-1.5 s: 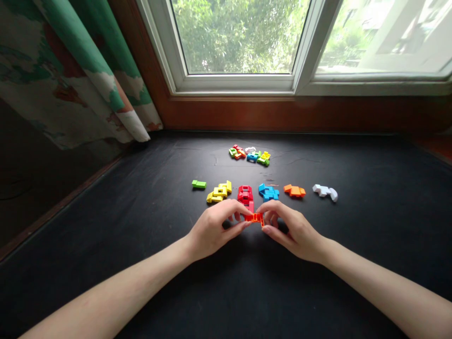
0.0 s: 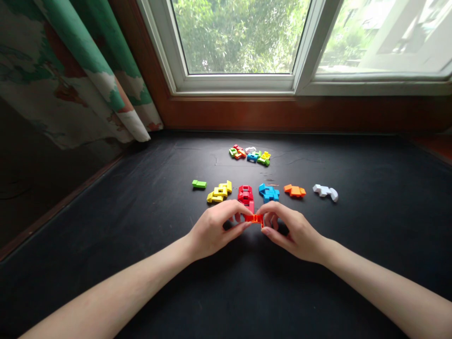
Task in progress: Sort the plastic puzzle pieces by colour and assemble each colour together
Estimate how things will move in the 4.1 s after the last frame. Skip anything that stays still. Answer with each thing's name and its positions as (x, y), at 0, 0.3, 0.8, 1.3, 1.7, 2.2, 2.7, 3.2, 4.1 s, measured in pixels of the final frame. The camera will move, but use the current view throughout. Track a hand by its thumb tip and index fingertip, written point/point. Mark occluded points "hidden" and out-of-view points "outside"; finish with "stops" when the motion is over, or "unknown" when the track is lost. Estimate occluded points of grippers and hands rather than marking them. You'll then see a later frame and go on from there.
small orange puzzle piece: (256, 219) (256, 219) (256, 219) (256, 219) (255, 219) (254, 218) (255, 222) (297, 195) (302, 197)
right hand: (263, 229)/(257, 217) (263, 229)/(257, 218) (263, 229)/(258, 218) (263, 228)/(257, 217) (263, 229)/(258, 216) (265, 225)/(259, 218) (263, 228)/(259, 219) (303, 197)/(303, 197) (304, 197)/(299, 186)

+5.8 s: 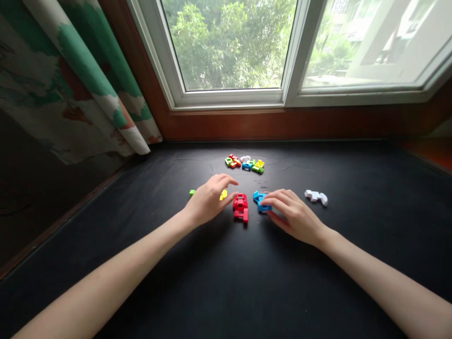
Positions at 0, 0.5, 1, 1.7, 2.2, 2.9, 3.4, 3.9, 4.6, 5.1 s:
green puzzle piece with square hole: (230, 163) (231, 163) (223, 161) (246, 232) stops
left hand: (236, 193)/(237, 186) (228, 166)/(229, 159) (225, 167)/(220, 162) (243, 241)/(250, 223) (245, 242)/(242, 229) (242, 234)/(240, 227) (241, 235)/(242, 224) (242, 235)/(242, 223) (242, 239)/(240, 229) (243, 238)/(245, 224)
right hand: (269, 210)/(261, 207) (271, 209)/(263, 209) (273, 209)/(264, 209) (247, 231)/(254, 224) (247, 237)/(249, 232) (249, 230)/(247, 231) (251, 229)/(248, 227) (252, 237)/(248, 229) (253, 236)/(252, 229) (253, 238)/(254, 230)

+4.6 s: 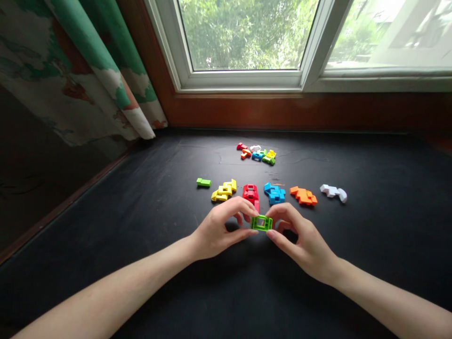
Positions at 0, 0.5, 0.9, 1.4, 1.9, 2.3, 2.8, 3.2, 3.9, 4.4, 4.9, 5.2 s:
green puzzle piece with square hole: (262, 223) (261, 224) (260, 225) (261, 225) (262, 226) (262, 225) (261, 225) (261, 227) (260, 228) (260, 229) (236, 204) (204, 189)
left hand: (257, 233)/(255, 223) (257, 233)/(259, 218) (256, 230)/(259, 220) (255, 230)/(259, 223) (256, 233)/(256, 224) (257, 236)/(258, 221) (257, 234)/(256, 221) (258, 235)/(256, 222) (257, 236)/(256, 224) (257, 240)/(256, 225) (234, 211)/(236, 203) (205, 192)/(204, 188)

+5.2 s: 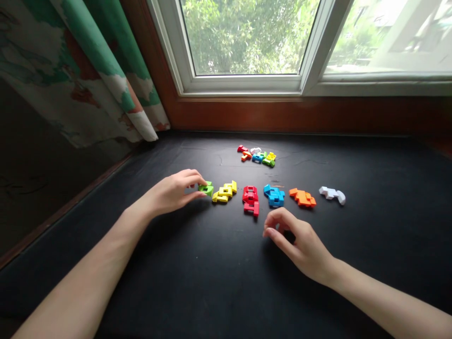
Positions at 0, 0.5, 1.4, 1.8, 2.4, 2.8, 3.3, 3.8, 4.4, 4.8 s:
orange T-shaped puzzle piece: (246, 156) (246, 156) (246, 156) (246, 156) (246, 156) (249, 152) (260, 219) (260, 224) stops
left hand: (206, 193)/(205, 189) (204, 192)/(201, 188) (207, 194)/(207, 185) (206, 194)/(208, 180) (249, 161)/(242, 158) (245, 158)/(243, 157) (253, 227)/(252, 222) (254, 238)/(252, 228) (254, 233)/(253, 227) (254, 231)/(256, 231)
right hand: (268, 229)/(267, 231) (269, 229)/(268, 231) (270, 230)/(267, 232) (269, 230)/(268, 232) (273, 229)/(271, 231) (273, 227)/(270, 227) (267, 230)/(265, 212) (265, 234)/(258, 216) (266, 231)/(259, 215) (264, 230)/(261, 222)

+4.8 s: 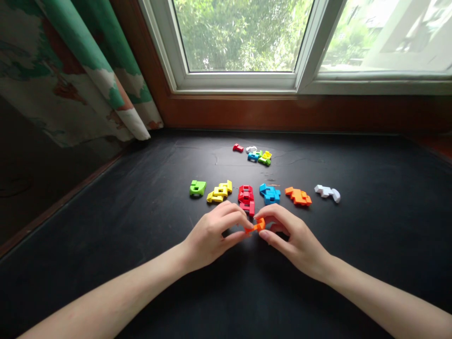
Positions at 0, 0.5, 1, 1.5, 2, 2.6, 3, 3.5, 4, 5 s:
left hand: (249, 232)/(251, 232) (248, 232)/(254, 226) (248, 229)/(250, 225) (248, 228)/(250, 224) (246, 228)/(249, 223) (251, 235)/(253, 229) (246, 225)/(245, 224) (248, 225)/(245, 226) (249, 224)/(247, 225) (253, 240)/(246, 233)

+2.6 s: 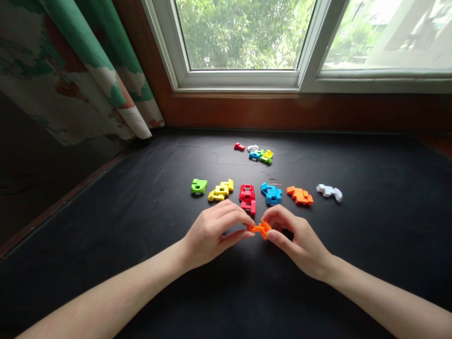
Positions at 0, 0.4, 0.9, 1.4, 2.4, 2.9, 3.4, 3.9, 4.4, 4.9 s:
left hand: (253, 234)/(255, 227) (248, 224)/(246, 223) (250, 223)/(247, 225) (251, 223)/(249, 224) (255, 239)/(247, 231) (254, 239)/(250, 237) (247, 230)/(250, 227) (248, 229)/(251, 228) (247, 226)/(249, 226) (246, 225)/(249, 226)
right hand: (262, 230)/(262, 227) (263, 234)/(258, 219) (263, 237)/(261, 224) (263, 236)/(260, 220) (264, 230)/(256, 220) (265, 227)/(259, 226) (263, 231)/(257, 227) (264, 231)/(260, 229) (259, 244)/(262, 227) (258, 239)/(265, 243)

